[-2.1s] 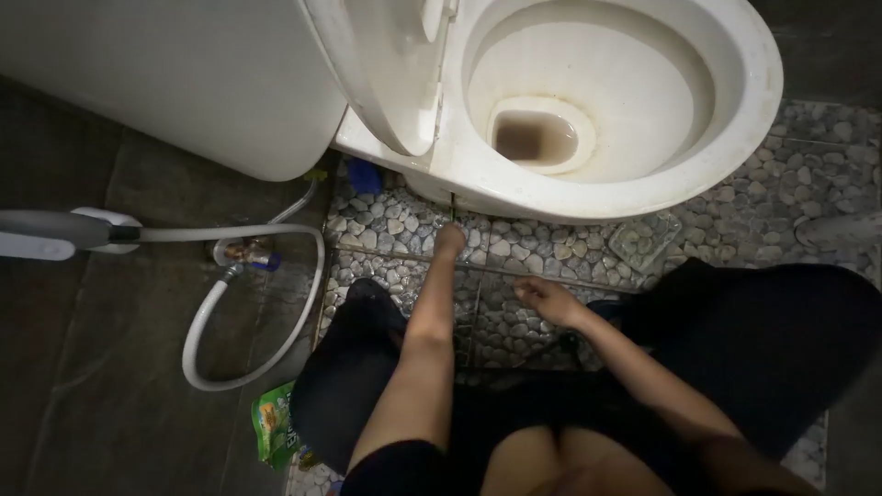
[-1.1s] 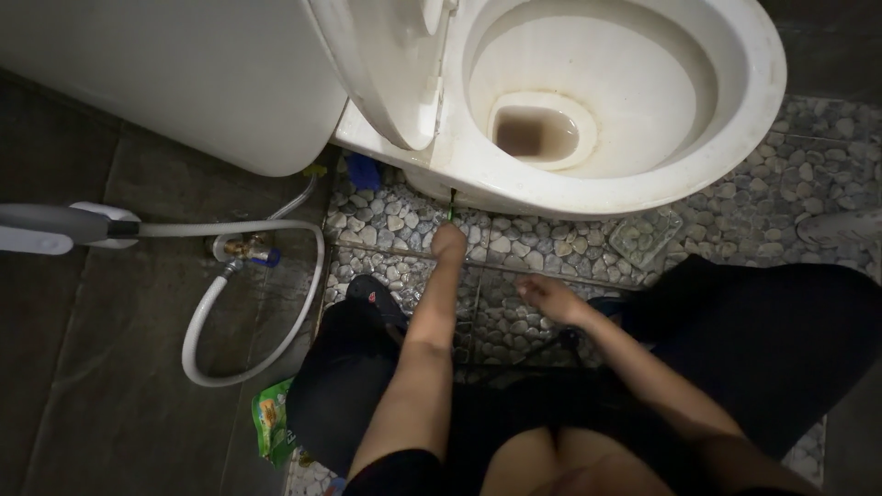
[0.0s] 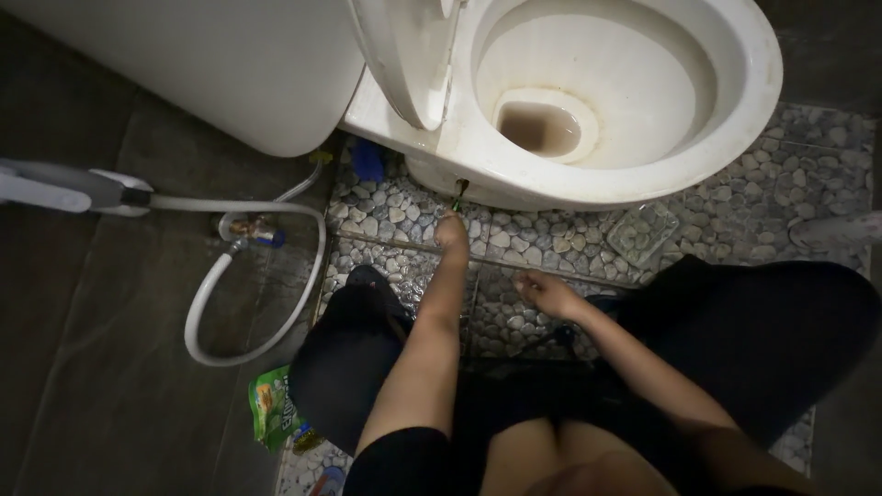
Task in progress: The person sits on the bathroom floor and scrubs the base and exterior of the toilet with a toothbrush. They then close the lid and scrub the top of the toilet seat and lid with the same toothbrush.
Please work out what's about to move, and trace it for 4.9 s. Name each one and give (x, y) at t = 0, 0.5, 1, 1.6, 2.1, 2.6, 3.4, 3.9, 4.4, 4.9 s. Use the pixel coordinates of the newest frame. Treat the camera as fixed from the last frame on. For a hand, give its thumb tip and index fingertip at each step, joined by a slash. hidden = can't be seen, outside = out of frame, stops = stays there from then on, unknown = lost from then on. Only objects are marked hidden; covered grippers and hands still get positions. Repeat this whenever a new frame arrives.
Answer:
green and black toothbrush: (458, 200) (486, 213) (580, 251) (633, 251) (653, 234) (482, 199) (456, 170) (478, 177) (473, 184) (454, 175)
left hand: (450, 218)/(442, 213) (481, 234)/(475, 231) (572, 285)/(568, 266) (573, 295)/(567, 281) (568, 277)/(560, 264) (448, 229)/(444, 227) (442, 230)/(438, 227) (438, 229)/(436, 227) (433, 232)/(431, 229) (428, 233)/(427, 232)
right hand: (516, 286)/(516, 278) (534, 266)/(537, 259) (563, 260)/(558, 260) (631, 267)/(636, 262) (653, 242)/(659, 243) (503, 217)/(502, 204) (467, 187)/(467, 172) (477, 184)/(476, 167) (467, 190)/(467, 177) (454, 194)/(457, 174)

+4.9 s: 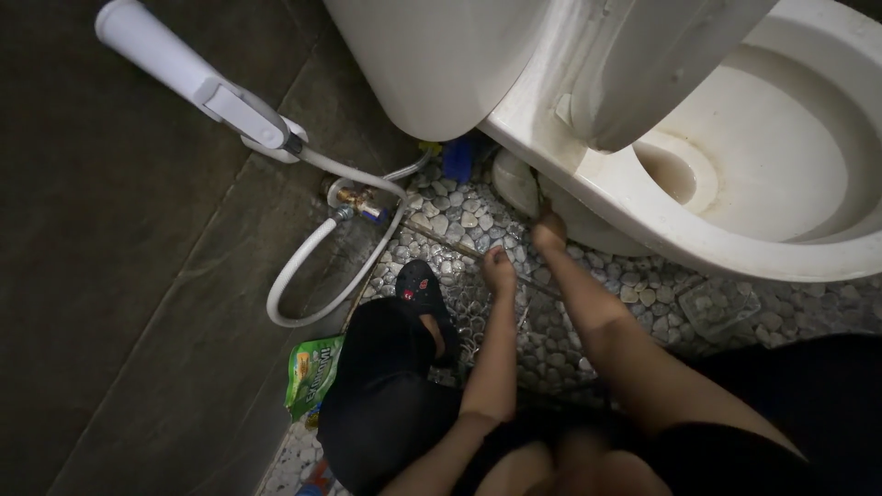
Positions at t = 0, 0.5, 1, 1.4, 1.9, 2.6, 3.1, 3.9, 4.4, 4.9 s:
green and black toothbrush: (540, 194) (547, 203) (558, 212) (541, 197) (546, 181) (561, 194) (561, 198) (523, 167) (512, 176) (515, 164)
right hand: (535, 214)/(542, 194) (525, 209)/(531, 209) (535, 204)/(540, 204) (526, 202)/(531, 200) (554, 192)/(559, 181) (570, 190)/(576, 180) (565, 205)/(570, 196) (537, 186)/(538, 173) (516, 194)/(520, 179) (518, 169)/(515, 151)

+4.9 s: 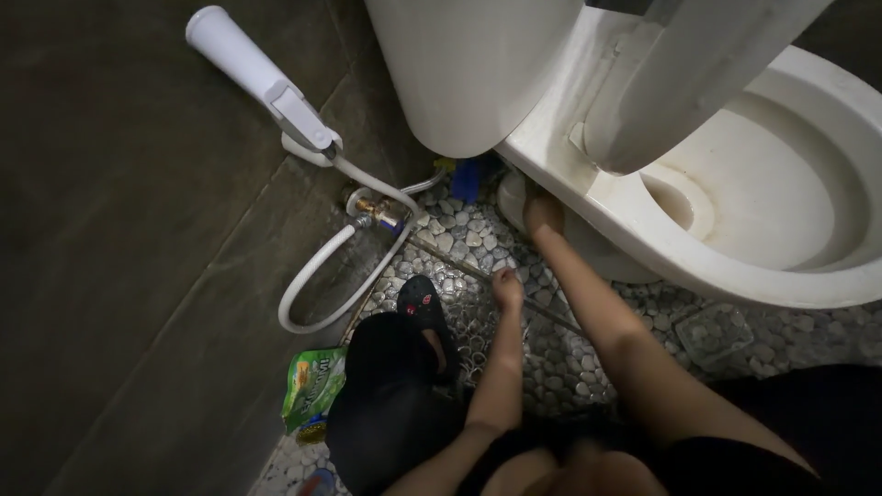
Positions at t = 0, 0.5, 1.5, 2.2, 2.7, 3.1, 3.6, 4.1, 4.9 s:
green and black toothbrush: (528, 189) (539, 200) (674, 335) (661, 320) (549, 220) (526, 187) (541, 186) (549, 192) (550, 185)
left hand: (510, 263)/(508, 261) (514, 259)/(513, 257) (550, 262)/(546, 253) (550, 256)/(544, 253) (500, 250)/(499, 246) (469, 252)/(469, 248) (468, 249)/(469, 245) (457, 251)/(458, 247) (464, 248)/(466, 245)
right hand: (531, 193)/(529, 176) (546, 211)/(544, 199) (688, 354)/(679, 349) (677, 336)/(670, 342) (546, 233)/(546, 233) (513, 186)/(522, 186) (517, 191)/(527, 189) (524, 190)/(532, 186) (525, 190)/(530, 182)

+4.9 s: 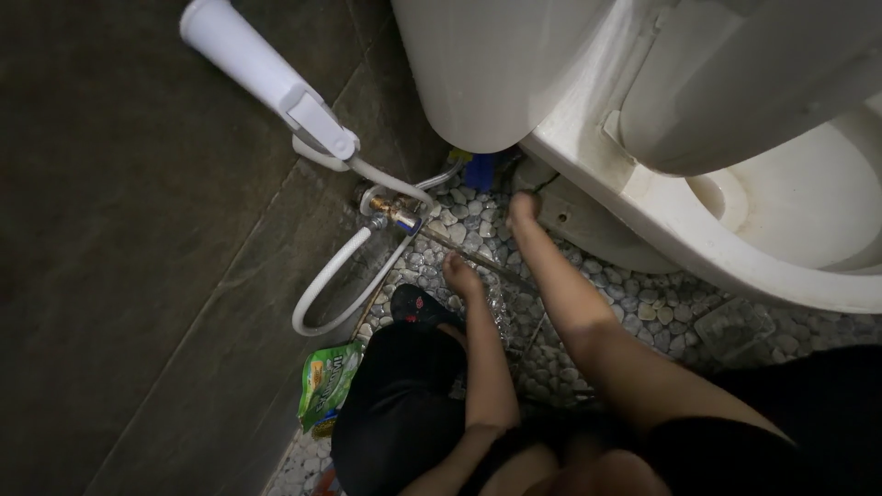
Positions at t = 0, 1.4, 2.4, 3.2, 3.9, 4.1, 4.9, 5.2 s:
green and black toothbrush: (543, 186) (559, 187) (538, 163) (568, 190) (587, 211) (577, 203) (568, 176) (592, 208)
left hand: (452, 253)/(454, 249) (459, 248)/(460, 246) (460, 247)/(463, 243) (461, 242)/(464, 239) (462, 242)/(465, 239) (465, 243)/(466, 238) (468, 236)/(471, 232) (469, 237)/(471, 235)
right hand: (516, 192)/(522, 182) (567, 197)/(565, 186) (549, 183)/(546, 172) (562, 186)/(563, 184) (561, 210)/(576, 205) (555, 205)/(568, 197) (551, 204)/(566, 193) (585, 229)/(597, 220)

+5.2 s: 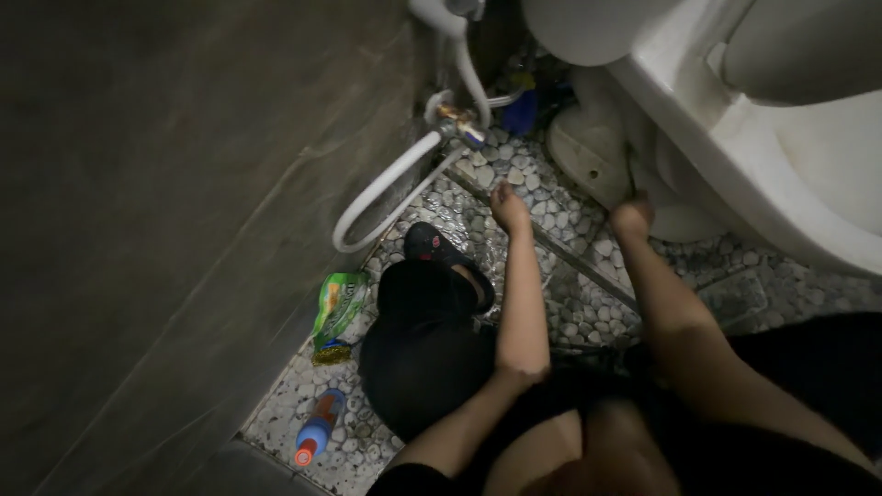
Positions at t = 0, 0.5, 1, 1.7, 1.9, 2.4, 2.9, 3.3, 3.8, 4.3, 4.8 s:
green and black toothbrush: (633, 178) (674, 224) (670, 255) (678, 268) (683, 270) (667, 275) (648, 265) (643, 262) (653, 275) hidden hidden
left hand: (505, 183)/(506, 183) (510, 181)/(511, 180) (531, 185)/(530, 182) (648, 235)/(639, 228) (655, 259)/(644, 248) (644, 278)/(630, 255) (642, 281)/(630, 258) (643, 282)/(632, 261) (645, 278)/(638, 254) (637, 277)/(630, 258) (641, 280)/(630, 262)
right hand: (620, 197)/(634, 190) (668, 240)/(672, 238) (676, 280)/(678, 277) (694, 284)/(694, 279) (691, 281)/(687, 277) (677, 288)/(674, 278) (666, 281)/(664, 273) (658, 273)/(654, 264) (664, 290)/(661, 288) (661, 270)/(660, 264) (651, 254)/(653, 246)

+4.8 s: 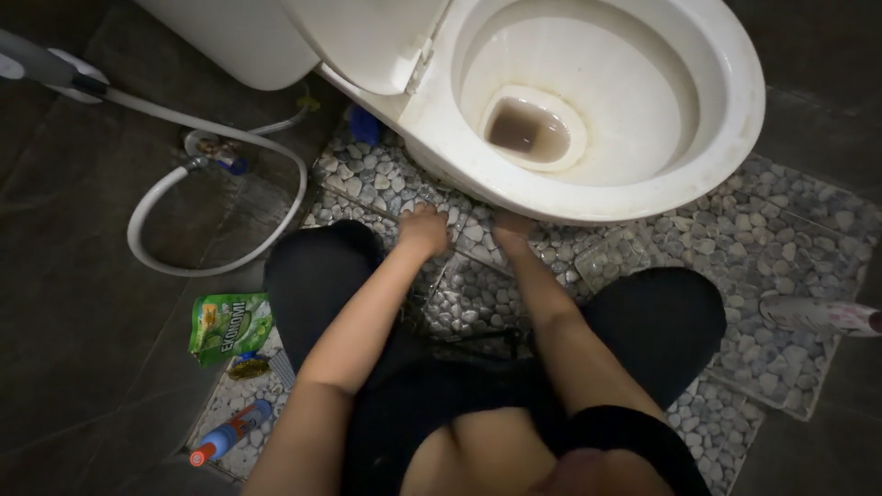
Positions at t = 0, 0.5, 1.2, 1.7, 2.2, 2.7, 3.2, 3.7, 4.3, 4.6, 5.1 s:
green and black toothbrush: hidden hidden hidden hidden hidden hidden (566, 236) (608, 299) (589, 294) (602, 282) (583, 219)
left hand: (447, 235)/(442, 220) (448, 235)/(449, 217) (457, 234)/(456, 211) (444, 236)/(447, 218) (462, 247)/(458, 222) (452, 276)/(450, 252) (482, 267)/(485, 245) (490, 296)/(493, 279) (494, 298)/(496, 282) (493, 297)/(494, 281) (485, 294)/(487, 280)
right hand: (498, 206)/(505, 197) (514, 226)/(517, 221) (518, 226)/(521, 223) (506, 218)/(514, 210) (545, 221)/(549, 207) (561, 227)/(565, 216) (586, 253)/(594, 251) (637, 302)/(640, 296) (608, 300)/(609, 298) (624, 293)/(623, 287) (593, 220)/(589, 212)

